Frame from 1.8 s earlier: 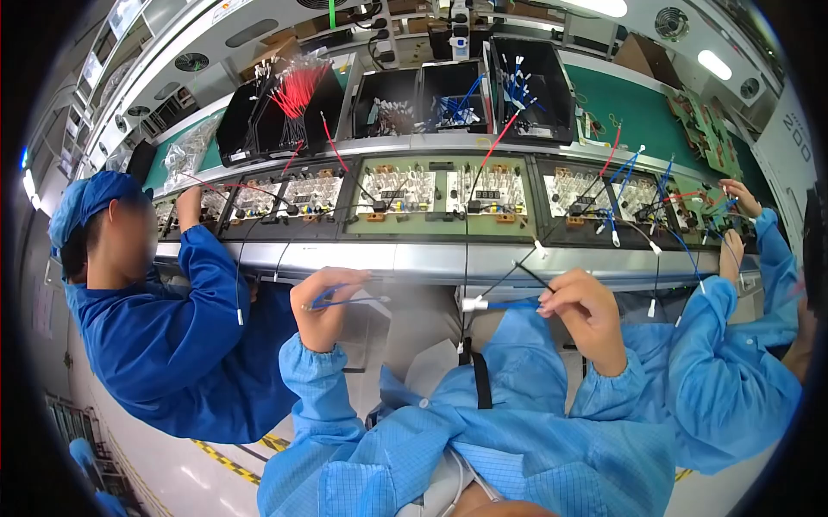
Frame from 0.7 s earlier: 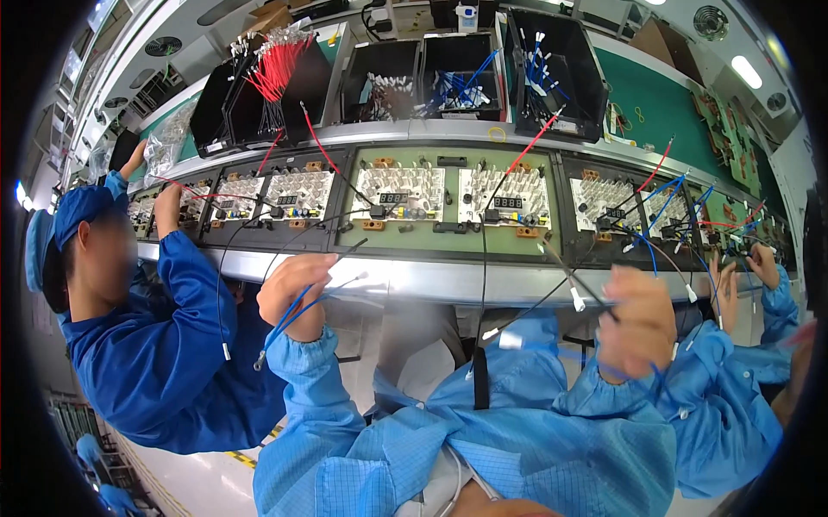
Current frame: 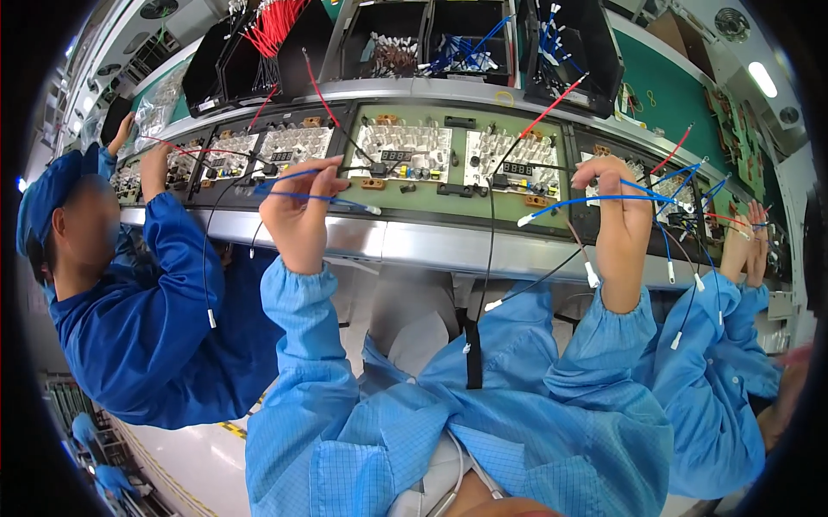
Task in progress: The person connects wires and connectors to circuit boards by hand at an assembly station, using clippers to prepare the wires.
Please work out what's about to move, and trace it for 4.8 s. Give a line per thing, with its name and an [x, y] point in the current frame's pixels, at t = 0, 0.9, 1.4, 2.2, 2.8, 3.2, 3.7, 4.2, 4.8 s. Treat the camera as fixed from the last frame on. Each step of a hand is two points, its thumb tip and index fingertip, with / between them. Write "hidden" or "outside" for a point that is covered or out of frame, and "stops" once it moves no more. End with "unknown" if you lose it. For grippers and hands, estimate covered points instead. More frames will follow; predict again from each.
blue and black forked wire with ring terminal: [300, 195] [362, 157] [370, 154] [361, 151] [359, 167] stops
blue and black forked wire with ring terminal: [621, 198] [610, 192] [610, 168] [567, 148] [553, 148] [537, 160] [655, 347] stops
left hand: [327, 170]/[328, 161] [398, 144]/[397, 141] [414, 138]/[414, 135] [412, 141]/[408, 127] [391, 148]/[390, 144] [368, 180]/[369, 185] [335, 256]/[329, 279] [275, 266]/[270, 286] [265, 246]/[265, 277]
right hand: [606, 166]/[582, 183] [604, 161]/[584, 173] [595, 141]/[581, 158] [562, 131]/[558, 150] [549, 130]/[547, 152] [537, 150]/[533, 158] [750, 433]/[778, 388] [555, 9]/[549, 10] [530, 68]/[551, 80]

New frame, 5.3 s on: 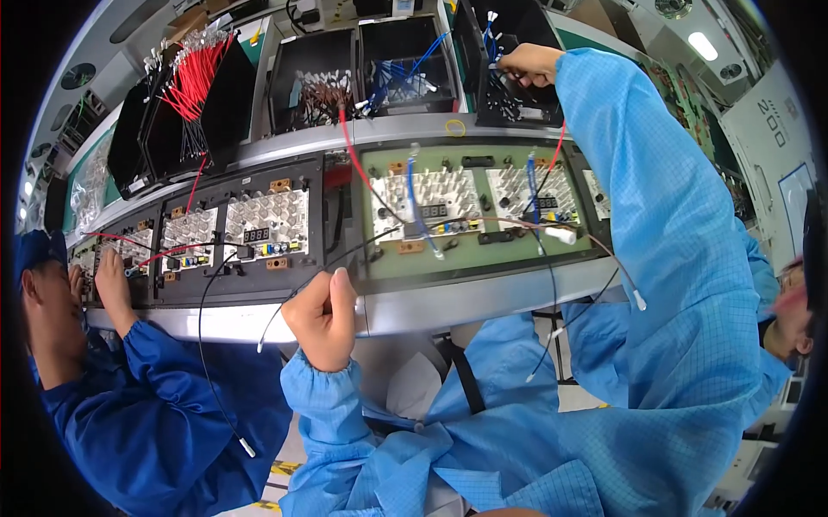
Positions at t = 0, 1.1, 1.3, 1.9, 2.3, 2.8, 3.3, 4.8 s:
blue and black wire with white connector: hidden hidden hidden [558, 225] [576, 179] [563, 199] hidden [582, 198]
blue and black wire with white connector: hidden hidden hidden [754, 364] [741, 370] [749, 342] [742, 342] [744, 350]
left hand: [339, 272]/[344, 304] [627, 405]/[630, 378] [771, 341]/[782, 249] [633, 285]/[631, 270] [607, 228]/[600, 215] [607, 233]/[601, 227] [630, 233]/[616, 239] [611, 232]/[601, 217]

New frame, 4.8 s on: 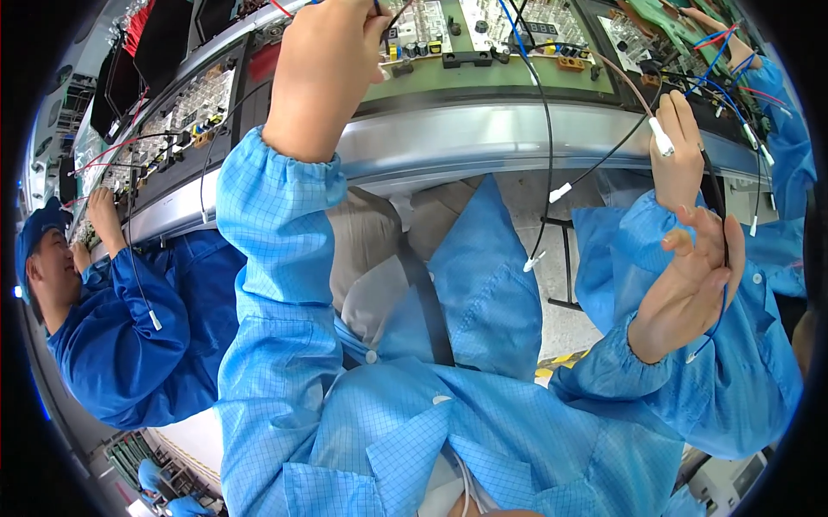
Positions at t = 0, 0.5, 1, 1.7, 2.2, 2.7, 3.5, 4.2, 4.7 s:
blue and black wire with white connector: [376, 6] [389, 1] [386, 12] [378, 29] stops
blue and black wire with white connector: [726, 265] [757, 271] [662, 15] [651, 20] [630, 9] [637, 5] [651, 60] [344, 203] [344, 203]
left hand: [390, 21]/[387, 14] [386, 37]/[373, 47] [378, 54]/[385, 19] [308, 164]/[322, 132] [302, 175]/[315, 144] [299, 173]/[312, 141] [220, 216]/[206, 183] [355, 244]/[347, 234] [253, 193]/[245, 181]
right hand: [730, 280]/[723, 207] [746, 187]/[726, 140] [618, 20]/[614, 26] [606, 43]/[608, 45] [606, 52]/[607, 51] [603, 41]/[607, 41] [624, 64]/[609, 35] [643, 343]/[653, 319] unknown

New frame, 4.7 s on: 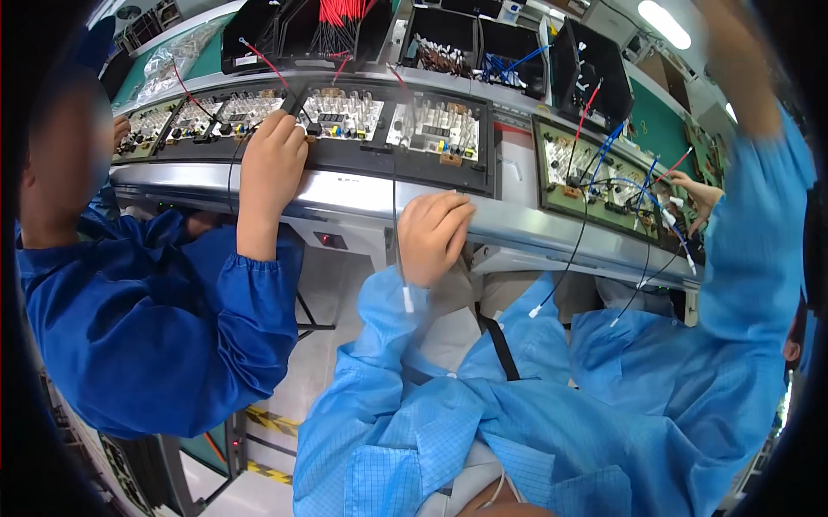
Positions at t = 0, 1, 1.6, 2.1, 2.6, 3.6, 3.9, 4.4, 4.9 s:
brown and black wire with white connector: hidden hidden hidden hidden [309, 375] [291, 124] [286, 105] [284, 112] [285, 116]
brown and black wire with white connector: hidden hidden hidden hidden [480, 225] [624, 247] [623, 277] [622, 270] [617, 267]
left hand: [464, 223]/[472, 211] [438, 242]/[453, 227] [432, 238]/[449, 224] [412, 237]/[429, 213] [291, 372]/[255, 349] [319, 126]/[316, 124] [308, 119]/[303, 117] [307, 131]/[304, 128] [309, 134]/[305, 132]
right hand: outside [421, 78]/[430, 71] [449, 32]/[453, 31] outside [509, 305]/[490, 292] [608, 258]/[590, 262] [604, 268]/[588, 269] [593, 263]/[578, 268] [588, 259]/[571, 265]

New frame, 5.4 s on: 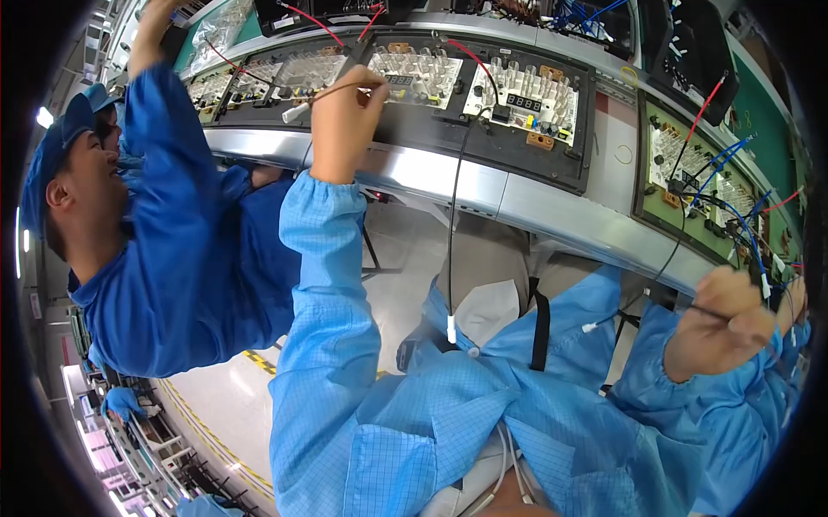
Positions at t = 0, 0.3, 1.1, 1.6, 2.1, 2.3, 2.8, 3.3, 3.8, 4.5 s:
brown and black wire with white connector: [737, 323] [640, 70] [551, 64] [553, 61] [520, 72] [494, 84] stops
left hand: [386, 84]/[382, 80] [378, 90]/[373, 87] [428, 171]/[437, 166] [428, 179]/[438, 171] [424, 175]/[433, 173] [421, 174]/[429, 174] [427, 187]/[435, 183] [431, 223]/[443, 209] [425, 200]/[433, 195] [424, 193]/[432, 190]
right hand: [745, 346]/[729, 318] [598, 101]/[591, 91] [547, 83]/[542, 80] [549, 78]/[545, 76] [520, 91]/[523, 86] [528, 95]/[518, 80] outside [598, 34]/[601, 29] outside [584, 22]/[591, 32]

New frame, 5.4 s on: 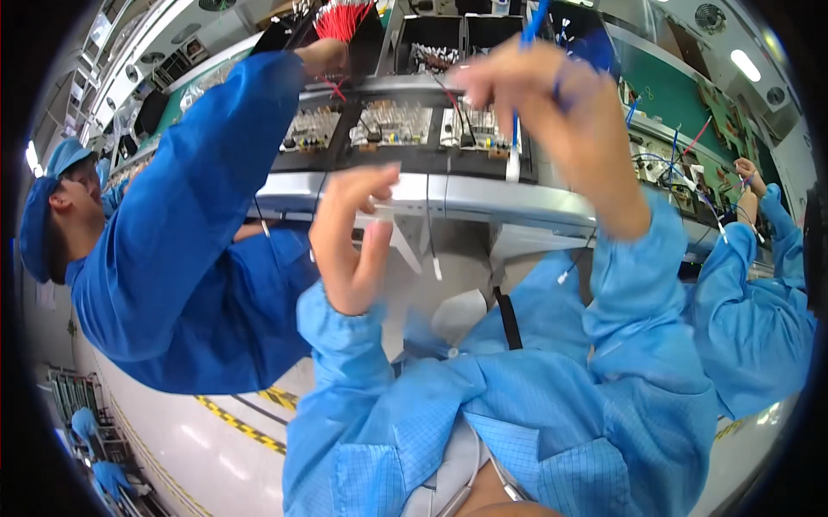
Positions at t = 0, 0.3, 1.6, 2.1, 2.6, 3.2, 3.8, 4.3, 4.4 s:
blue and black forked wire with ring terminal: [528, 45] [508, 148] [366, 101] [351, 113] [347, 118] [347, 117] [349, 118] [347, 119] [341, 118]
blue and black forked wire with ring terminal: [561, 88] [507, 295] [671, 257] [672, 249] [668, 204] [665, 203] [666, 195] [619, 130] [582, 98]
left hand: [390, 215]/[390, 182] [441, 257]/[443, 239] [377, 115]/[379, 115] [367, 131]/[370, 128] [371, 129]/[373, 125] [371, 130]/[372, 126] [368, 133]/[371, 127] [362, 140]/[366, 130] [363, 138]/[364, 121]
right hand: [511, 90]/[459, 79] [474, 246]/[439, 239] [671, 288]/[620, 274] [700, 252]/[675, 231] [650, 212]/[654, 205] [637, 213]/[642, 208] [628, 210]/[636, 198] [603, 128]/[589, 136] [545, 99]/[535, 118]

